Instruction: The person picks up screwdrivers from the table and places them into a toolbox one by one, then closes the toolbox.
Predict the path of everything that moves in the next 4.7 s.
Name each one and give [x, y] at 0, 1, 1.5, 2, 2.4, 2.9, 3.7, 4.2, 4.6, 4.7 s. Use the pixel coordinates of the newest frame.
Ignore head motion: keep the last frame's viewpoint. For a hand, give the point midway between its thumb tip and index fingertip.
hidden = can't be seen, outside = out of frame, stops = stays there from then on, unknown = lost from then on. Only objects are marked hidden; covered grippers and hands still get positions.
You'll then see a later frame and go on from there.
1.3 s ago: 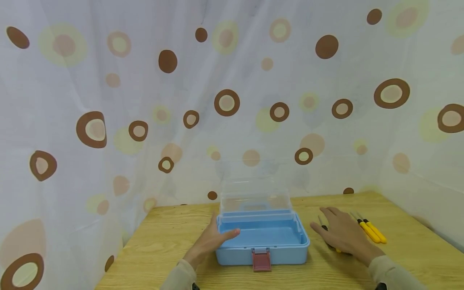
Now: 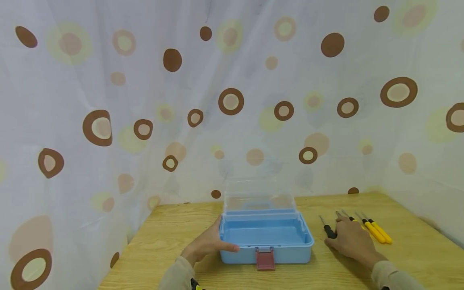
black-handled screwdriver: [329, 231] [330, 223] [328, 216] [325, 208] [316, 208] [294, 221] [288, 237] [295, 242] stops
right hand: [331, 237] [335, 225] [335, 215] [333, 207] [324, 206] [303, 216] [294, 229] [298, 220] [300, 216] [300, 217]

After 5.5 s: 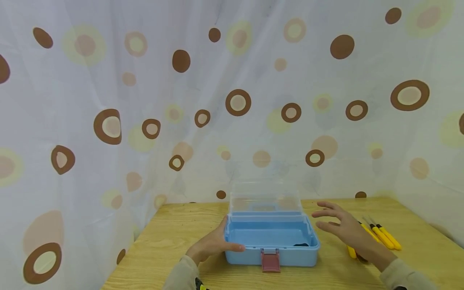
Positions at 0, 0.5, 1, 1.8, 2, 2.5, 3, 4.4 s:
right hand: [316, 215] [333, 217] [347, 222] [358, 238] [357, 243] [357, 245] [359, 240] unknown

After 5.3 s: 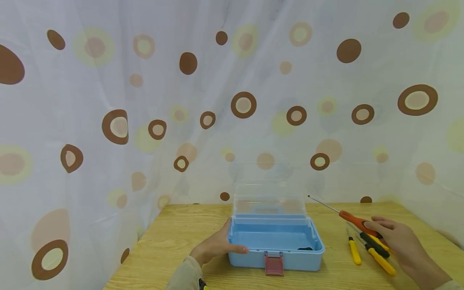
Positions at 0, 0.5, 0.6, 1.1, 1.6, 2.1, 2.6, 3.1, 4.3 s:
orange-handled screwdriver: [349, 218] [331, 215] [327, 216] [316, 217] [300, 223] [293, 230] [290, 239] hidden hidden
right hand: [364, 218] [345, 215] [342, 215] [331, 216] [315, 219] [305, 222] [301, 225] [306, 219] [316, 219]

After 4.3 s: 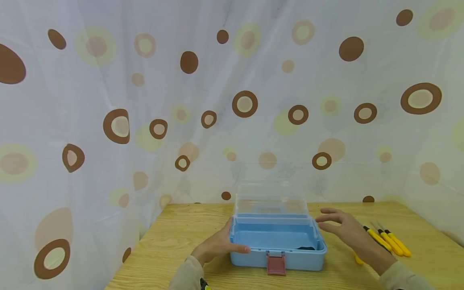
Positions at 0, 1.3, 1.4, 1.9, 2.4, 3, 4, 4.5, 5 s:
right hand: [318, 219] [344, 218] [347, 218] [360, 222] [369, 228] [376, 240] [374, 245] [375, 242] [379, 233]

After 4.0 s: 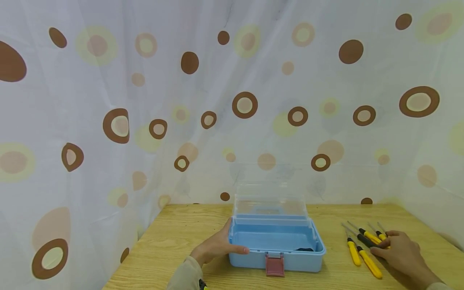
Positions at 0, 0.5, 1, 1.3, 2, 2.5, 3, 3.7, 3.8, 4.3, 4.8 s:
black-handled screwdriver: [366, 241] [367, 239] [368, 234] [365, 230] [352, 219] [339, 219] [318, 220] [301, 227] [298, 228] [295, 236] [295, 245]
right hand: [373, 247] [373, 243] [377, 235] [376, 227] [363, 218] [349, 218] [329, 218] [310, 223] [308, 224] [304, 229] [303, 236]

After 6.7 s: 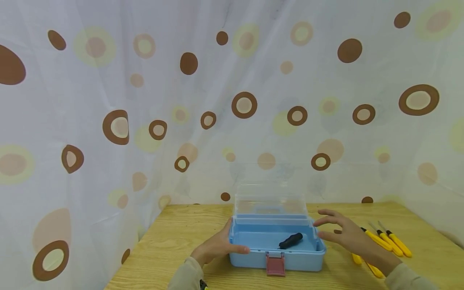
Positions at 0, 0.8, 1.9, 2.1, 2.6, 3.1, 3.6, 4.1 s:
right hand: [317, 225] [327, 227] [342, 230] [344, 231] [347, 234] [351, 241] [351, 246] [350, 249]

